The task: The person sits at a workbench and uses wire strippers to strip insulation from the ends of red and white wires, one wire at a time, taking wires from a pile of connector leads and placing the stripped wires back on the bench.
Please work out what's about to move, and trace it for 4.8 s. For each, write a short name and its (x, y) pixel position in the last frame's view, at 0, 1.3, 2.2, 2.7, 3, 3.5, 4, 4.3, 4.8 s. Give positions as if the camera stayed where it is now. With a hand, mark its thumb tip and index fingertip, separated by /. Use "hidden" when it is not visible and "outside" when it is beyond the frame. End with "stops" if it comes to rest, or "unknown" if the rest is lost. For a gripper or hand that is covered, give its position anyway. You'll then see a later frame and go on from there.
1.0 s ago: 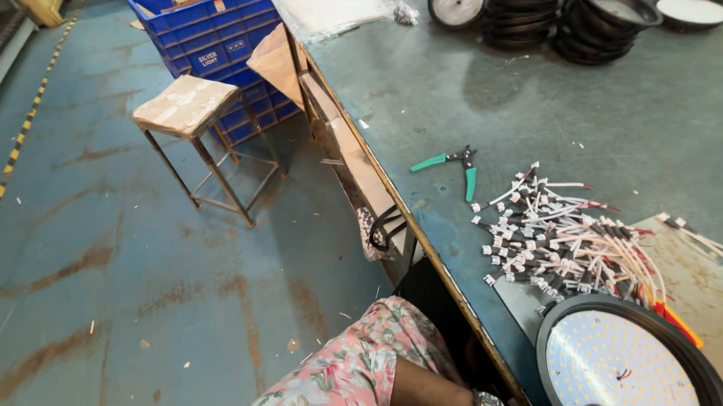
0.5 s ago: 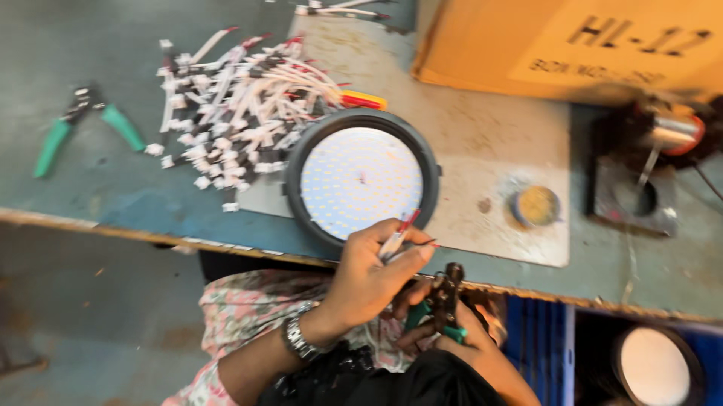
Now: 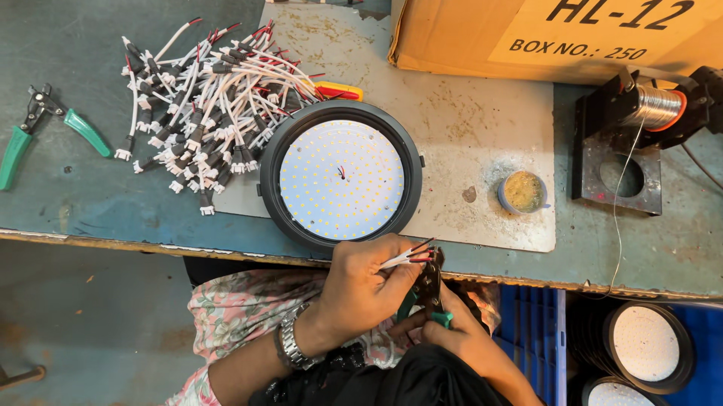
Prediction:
bunch of white connector leads with red and black ends: (401, 259) (413, 259) (412, 260) (405, 262) (401, 258) (418, 256) (406, 257) (402, 258) (400, 264)
green-handled wire stripper: (429, 290) (441, 292) (437, 291) (429, 296) (433, 298) (453, 289) (454, 293) (444, 297) (437, 298)
left hand: (417, 260)/(421, 251) (425, 267)/(423, 264) (424, 265)/(423, 260) (423, 269)/(431, 272) (424, 266)/(433, 279) (433, 255)/(436, 272) (433, 257)/(437, 261) (433, 260)/(430, 264) (427, 271)/(428, 275)
right hand: (426, 334)/(410, 277) (427, 331)/(426, 266) (430, 318)/(409, 272) (423, 336)/(408, 296) (425, 342)/(409, 307) (445, 336)/(428, 293) (444, 340)/(426, 298) (437, 342)/(419, 301) (428, 339)/(412, 301)

